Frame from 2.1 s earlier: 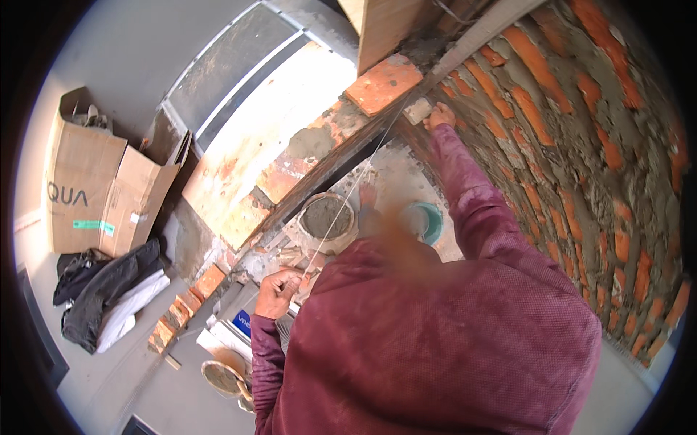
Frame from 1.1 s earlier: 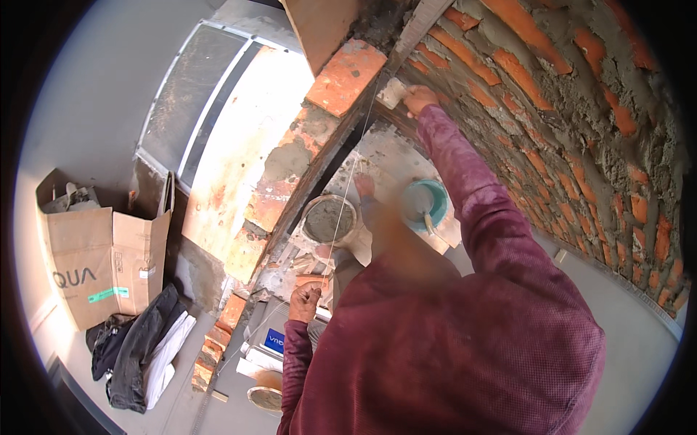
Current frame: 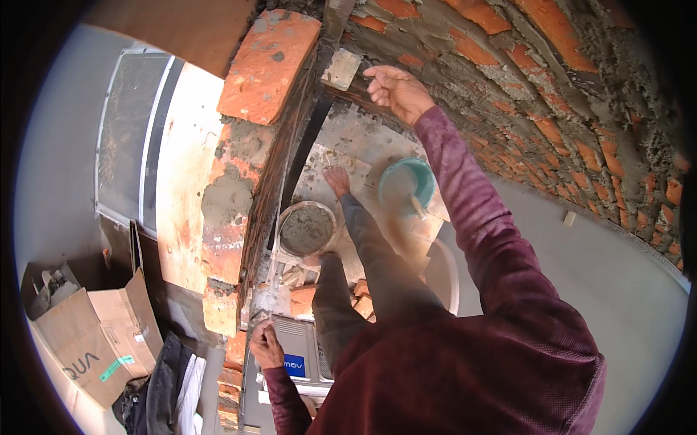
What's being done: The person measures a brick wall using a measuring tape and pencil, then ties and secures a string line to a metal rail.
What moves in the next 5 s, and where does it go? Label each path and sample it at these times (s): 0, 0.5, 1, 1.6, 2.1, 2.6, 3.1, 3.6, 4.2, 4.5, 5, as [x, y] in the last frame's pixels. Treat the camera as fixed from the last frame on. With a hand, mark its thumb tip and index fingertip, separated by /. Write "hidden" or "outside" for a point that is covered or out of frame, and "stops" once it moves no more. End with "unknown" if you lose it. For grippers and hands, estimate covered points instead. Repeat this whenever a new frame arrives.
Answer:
thin white string line: [285, 190] [344, 87] [353, 74] [344, 77] [325, 80] [356, 105] [341, 117] [326, 162] [294, 153] [266, 173] [300, 155]
left hand: [268, 327]/[269, 322] [341, 108]/[335, 99] [332, 77]/[333, 72] [336, 80]/[339, 73] [373, 74]/[369, 70] [306, 133]/[312, 130] [270, 173]/[273, 163] [308, 216]/[313, 218] [235, 237]/[250, 236] [200, 277]/[208, 269] [272, 263]/[283, 267]
right hand: [376, 74]/[363, 75] [365, 86]/[352, 86] [376, 80]/[368, 78] [372, 88]/[363, 84] [309, 96]/[305, 85] [410, 71]/[400, 71] [415, 69]/[407, 67] [356, 91]/[341, 91] [318, 51]/[310, 49] [304, 45]/[299, 48] [321, 47]/[314, 51]

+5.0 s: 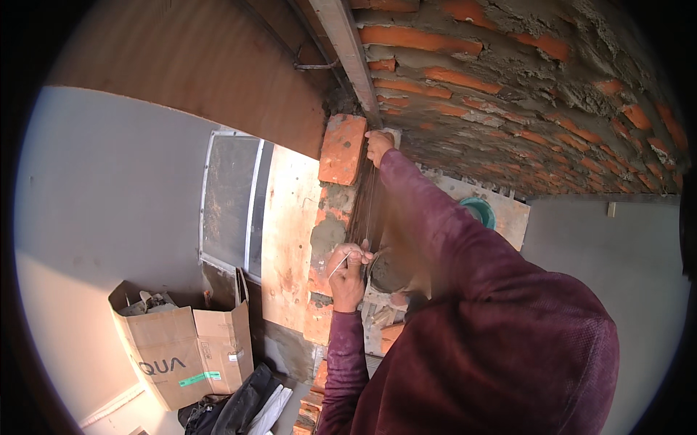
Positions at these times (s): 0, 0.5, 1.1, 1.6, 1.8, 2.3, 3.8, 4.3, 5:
thin white string line: [370, 201] [368, 196] [364, 178] [377, 221] [361, 249] [372, 225] [309, 358] [313, 367] [380, 303]
left hand: [355, 251]/[362, 257] [337, 232]/[319, 217] [357, 171]/[344, 152] [362, 173]/[345, 148] [346, 194]/[316, 162] [364, 177]/[350, 154] [297, 364]/[302, 354] [291, 367]/[294, 358] [347, 303]/[345, 285]
right hand: [372, 130]/[368, 133] [378, 149]/[375, 152] [378, 205]/[378, 204] [468, 260]/[462, 267] [469, 252]/[461, 258] [463, 254]/[458, 258] [323, 367]/[305, 350] [332, 372]/[327, 363] [411, 308]/[410, 303]

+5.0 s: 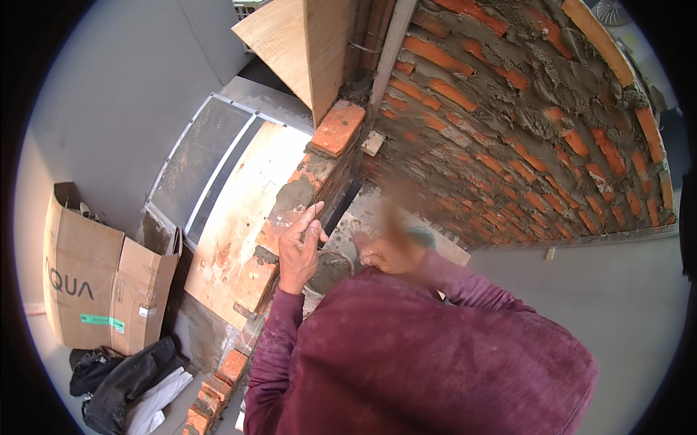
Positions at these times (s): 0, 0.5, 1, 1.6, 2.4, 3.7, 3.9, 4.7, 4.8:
thin white string line: [343, 241] [372, 188] [357, 170] [366, 164] [368, 158] [380, 154] [381, 150] [359, 165] [357, 165]
left hand: [320, 220]/[321, 206] [373, 171]/[373, 167] [354, 127]/[357, 117] [347, 112]/[348, 103] [348, 109]/[349, 102] [355, 98]/[356, 97] [353, 101]/[355, 101] [342, 103]/[341, 101] [341, 101]/[340, 101]
right hand: [366, 262]/[364, 261] [385, 200]/[376, 208] [362, 179]/[354, 187] [366, 165]/[363, 171] [372, 159]/[368, 163] [384, 147]/[381, 153] [388, 152]/[384, 157] [381, 121]/[383, 109] [378, 121]/[380, 110]

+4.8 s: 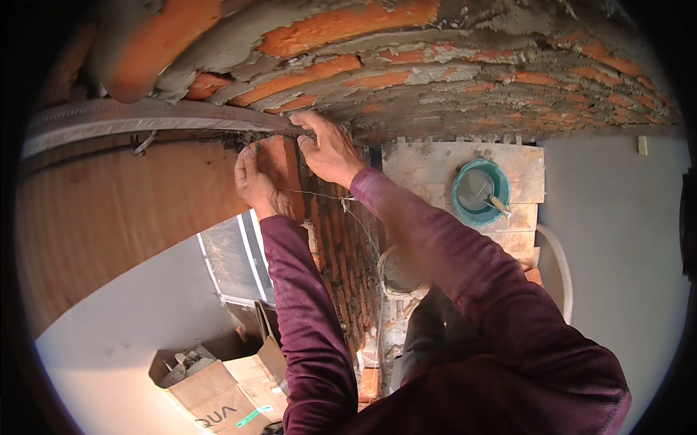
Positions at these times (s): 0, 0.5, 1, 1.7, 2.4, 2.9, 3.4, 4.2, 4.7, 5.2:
thin white string line: [335, 198] [319, 189] [318, 226] [339, 248] [352, 293] [388, 219] [367, 253] [333, 234] [337, 214] [263, 304]
left hand: [245, 151]/[247, 145] [245, 145]/[249, 140] [248, 185]/[252, 182] [339, 247]/[353, 248] [336, 365]/[346, 318] [353, 347]/[356, 329] [336, 332]/[335, 308] [317, 246]/[328, 238] [289, 197]/[302, 191] [276, 319]/[285, 311]
right hand: [305, 136]/[294, 116] [313, 143]/[290, 119] [302, 142]/[283, 121] [326, 234]/[336, 246] [314, 136]/[310, 163] [402, 117]/[387, 130] [389, 148]/[384, 152] [357, 244]/[343, 215] [370, 220]/[378, 224] [237, 295]/[242, 282]

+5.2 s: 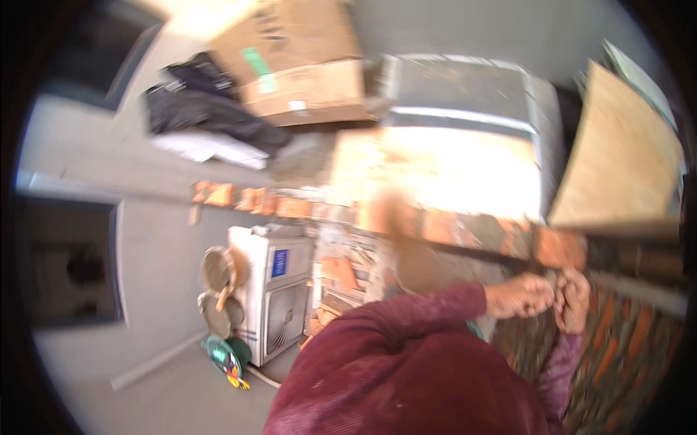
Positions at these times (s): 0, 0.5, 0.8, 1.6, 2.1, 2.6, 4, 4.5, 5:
thin white string line: [553, 288] [483, 266] [455, 267] [468, 267] [534, 318] [549, 289] [509, 285] hidden hidden
left hand: [547, 299]/[545, 301] [479, 285]/[475, 294] [446, 285]/[441, 290] [448, 276]/[449, 277] [514, 320]/[521, 315] [541, 278]/[537, 279] [552, 261]/[551, 261] [560, 264]/[561, 265] [557, 260]/[565, 259]
right hand: [570, 287]/[563, 271] [498, 242]/[493, 237] [466, 235]/[459, 230] [512, 258]/[490, 260] [560, 323]/[553, 312] [566, 308]/[561, 299] unknown

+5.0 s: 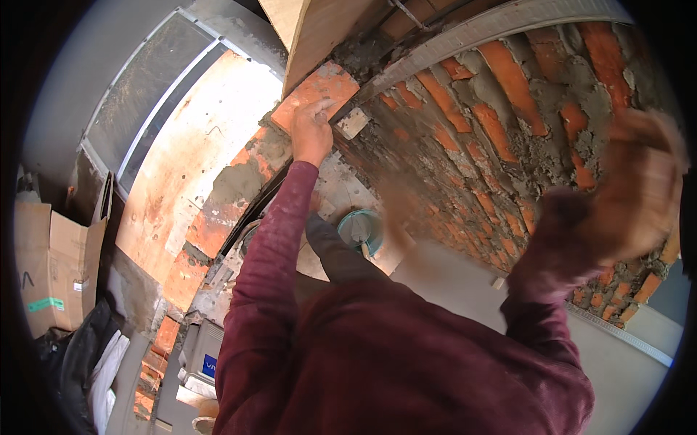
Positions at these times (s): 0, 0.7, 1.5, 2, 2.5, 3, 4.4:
left hand: [330, 113]/[339, 102] [335, 84]/[343, 73] [341, 76]/[346, 65] [350, 59]/[357, 55] [358, 56]/[365, 54] [360, 57]/[366, 57] [382, 184]/[380, 188]
right hand: [566, 127]/[567, 102] [354, 267]/[351, 261] [358, 249]/[357, 242] [357, 250]/[356, 243] [356, 251]/[354, 244] [354, 244]/[353, 238] [406, 159]/[395, 148]

